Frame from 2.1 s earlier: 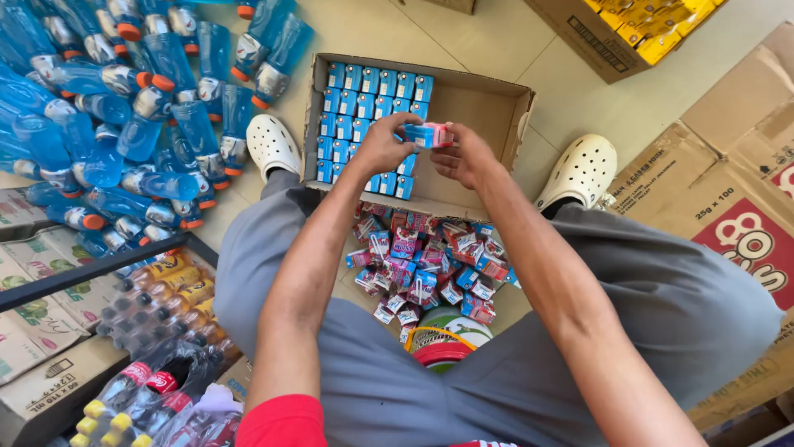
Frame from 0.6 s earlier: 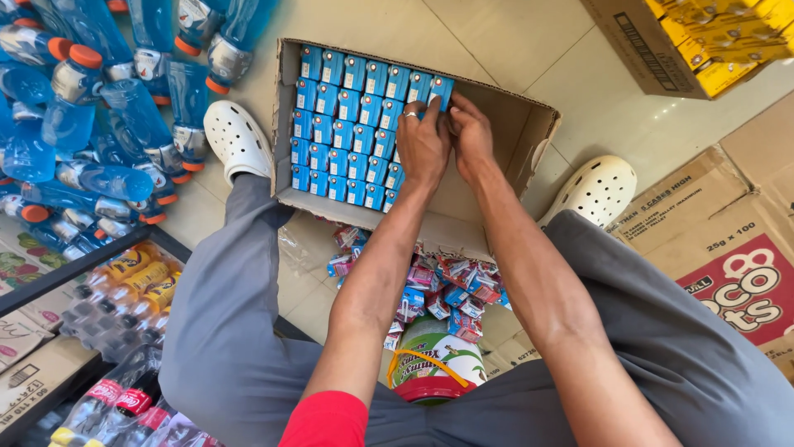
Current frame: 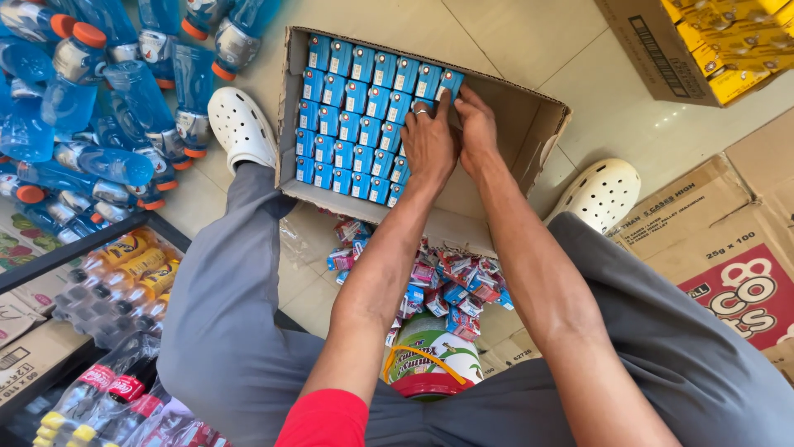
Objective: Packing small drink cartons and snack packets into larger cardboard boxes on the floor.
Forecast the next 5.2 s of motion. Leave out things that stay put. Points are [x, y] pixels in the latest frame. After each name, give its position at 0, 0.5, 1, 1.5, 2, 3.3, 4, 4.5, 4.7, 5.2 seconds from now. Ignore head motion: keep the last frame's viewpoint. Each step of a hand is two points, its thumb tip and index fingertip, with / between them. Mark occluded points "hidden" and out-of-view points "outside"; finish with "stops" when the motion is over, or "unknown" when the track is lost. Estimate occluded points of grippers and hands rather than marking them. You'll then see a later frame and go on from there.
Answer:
small blue and pink drink carton: [449, 84] [416, 106] stops
small blue and pink drink carton: hidden hidden hidden hidden [417, 264] [416, 282] [374, 293] [335, 323] [340, 311] [344, 309]
left hand: [444, 122]/[444, 89] [434, 147]/[406, 89] [401, 202]/[383, 187] [390, 263]/[384, 254] [418, 263]/[412, 258] [427, 309]/[407, 301] [366, 340]/[349, 292] [318, 384]/[310, 342] [327, 364]/[314, 315] [331, 364]/[290, 318]
right hand: [458, 102]/[456, 82] [470, 106]/[474, 85] [411, 182]/[405, 177] [419, 247]/[416, 250] [413, 262]/[412, 262] [423, 267]/[430, 280] [386, 260]/[381, 274] [375, 285]/[360, 285] [377, 281]/[359, 277] [386, 265]/[376, 260]

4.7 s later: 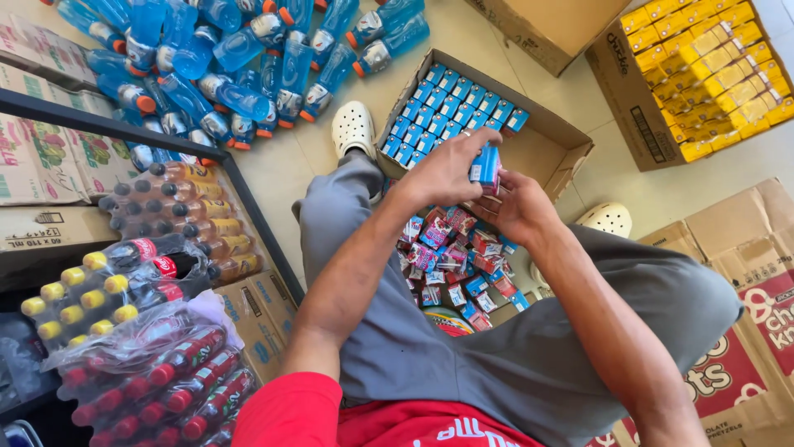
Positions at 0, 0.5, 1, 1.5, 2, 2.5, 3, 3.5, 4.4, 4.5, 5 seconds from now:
small blue and pink drink carton: [486, 168] [497, 159] [498, 159] [484, 171] [484, 169] [486, 152] [483, 146] [478, 145] [488, 150] stops
left hand: [480, 184]/[497, 138] [499, 167]/[498, 121] [499, 167]/[491, 133] [489, 169]/[476, 154] [486, 173]/[479, 156] [490, 155]/[483, 143] [482, 160]/[484, 146] [473, 169]/[474, 148] [463, 183]/[465, 166] [461, 181]/[461, 166] [451, 209]/[443, 207]
right hand: [502, 171]/[486, 170] [522, 151]/[505, 158] [522, 157]/[509, 161] [499, 172]/[492, 179] [493, 169]/[490, 172] [490, 167]/[486, 165] [489, 163]/[484, 159] [485, 159]/[479, 154] [492, 153]/[491, 152] [486, 153]/[483, 156] [463, 205]/[461, 214]

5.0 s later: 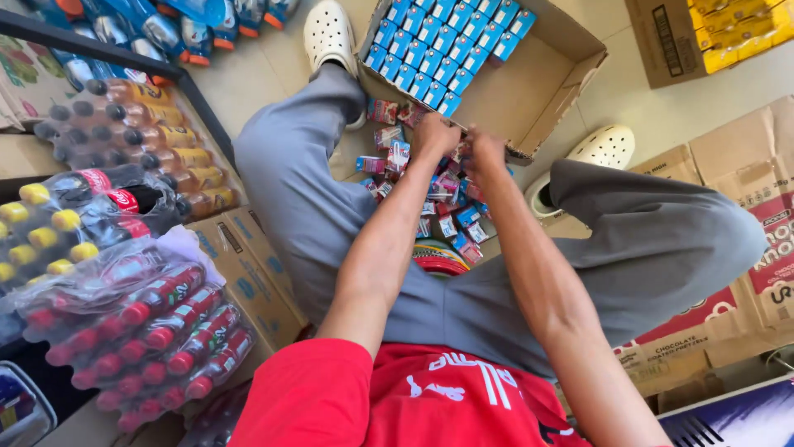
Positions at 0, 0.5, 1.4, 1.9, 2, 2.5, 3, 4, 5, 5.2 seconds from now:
small blue and pink drink carton: hidden hidden [422, 203] [422, 203] [422, 203] [422, 203] [426, 200] [462, 122] [477, 89] [481, 88]
left hand: [458, 130]/[449, 127] [436, 164]/[429, 164] [417, 176]/[401, 173] [410, 183]/[405, 183] [411, 183]/[406, 185] [413, 184]/[408, 186] [416, 184]/[408, 184] [458, 122]/[458, 112] [475, 97]/[447, 98] [474, 98]/[450, 94]
right hand: [472, 125]/[468, 137] [449, 175]/[444, 177] [463, 185]/[460, 181] [448, 178]/[440, 194] [447, 178]/[440, 197] [444, 178]/[437, 198] [440, 193]/[437, 194] [480, 116]/[467, 111] [484, 104]/[480, 102] [483, 107]/[480, 105]

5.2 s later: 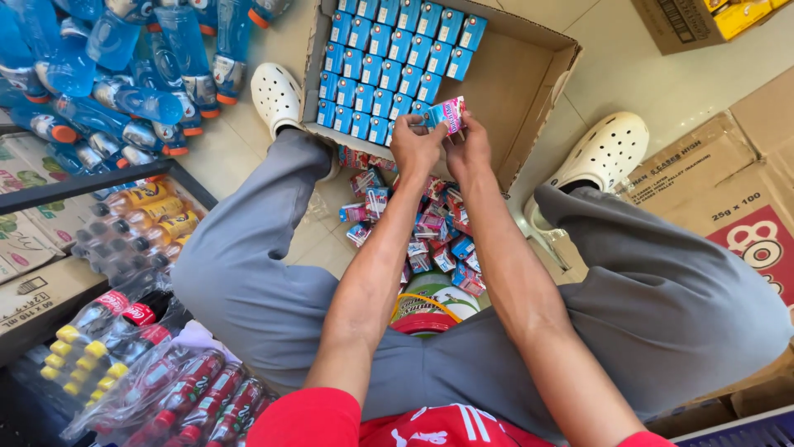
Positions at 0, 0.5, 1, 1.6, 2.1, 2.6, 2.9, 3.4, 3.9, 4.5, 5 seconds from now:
small blue and pink drink carton: [447, 117] [451, 101] [449, 94] [451, 91] [439, 109] stops
left hand: [446, 121]/[419, 120] [449, 113]/[434, 107] [456, 111]/[444, 100] [450, 121]/[451, 101] [452, 119]/[452, 102] [443, 128]/[444, 104] [437, 127]/[435, 118] [429, 152]/[423, 152] [424, 154]/[420, 151] [426, 170]/[402, 155] [425, 181]/[413, 160]
right hand: [466, 114]/[463, 110] [460, 115]/[462, 109] [460, 124]/[459, 110] [457, 128]/[456, 109] [471, 112]/[468, 94] [473, 101]/[473, 81] [431, 93]/[427, 80] [435, 139]/[432, 144] [422, 154]/[420, 159] [433, 176]/[447, 169] [468, 176]/[480, 168]

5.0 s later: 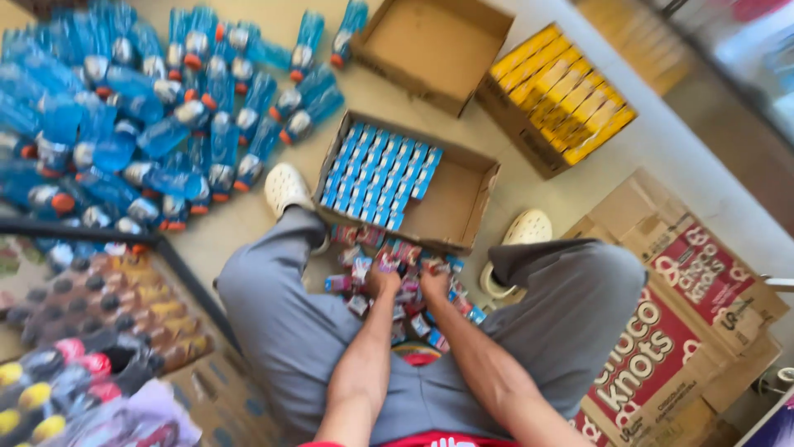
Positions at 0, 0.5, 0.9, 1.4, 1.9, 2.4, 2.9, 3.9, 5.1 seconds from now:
small blue and pink drink carton: hidden [384, 277] [384, 284] [386, 287] [385, 285] [375, 272] [381, 228] [404, 226] [410, 222]
left hand: [391, 269]/[381, 255] [383, 287]/[376, 271] [384, 292]/[376, 277] [381, 296]/[371, 282] [380, 286]/[374, 286] [365, 266]/[363, 274] [386, 230]/[377, 219] [404, 234]/[402, 218] [414, 240]/[409, 225]
right hand: [423, 269]/[431, 266] [414, 281]/[416, 277] [400, 288]/[399, 281] [397, 295]/[395, 290] [400, 288]/[392, 285] [395, 267]/[387, 267] [393, 223]/[390, 223] [416, 224]/[408, 229] [421, 226]/[415, 228]

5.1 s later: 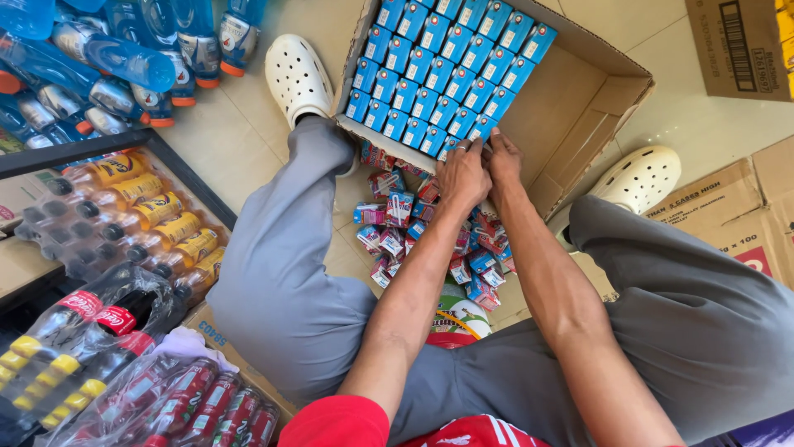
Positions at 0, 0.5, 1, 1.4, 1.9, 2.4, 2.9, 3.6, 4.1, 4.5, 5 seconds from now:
small blue and pink drink carton: hidden hidden hidden hidden hidden hidden hidden [452, 217] [449, 219] [451, 232] [439, 193]
left hand: [482, 168]/[478, 137] [481, 166]/[476, 134] [484, 168]/[474, 136] [481, 166]/[474, 140] [458, 128]/[451, 121] [443, 158]/[442, 158] [456, 199]/[447, 193] [446, 224]/[435, 204] [436, 216]/[431, 195] [450, 210]/[445, 202] [445, 195]/[430, 187]
right hand: [495, 129]/[485, 127] [494, 128]/[491, 125] [492, 129]/[488, 135] [489, 131]/[481, 131] [478, 124]/[478, 120] [468, 173]/[469, 173] [464, 208]/[467, 207] [458, 229]/[453, 232] [458, 229]/[450, 225] [454, 215]/[446, 230] [448, 193]/[446, 198]

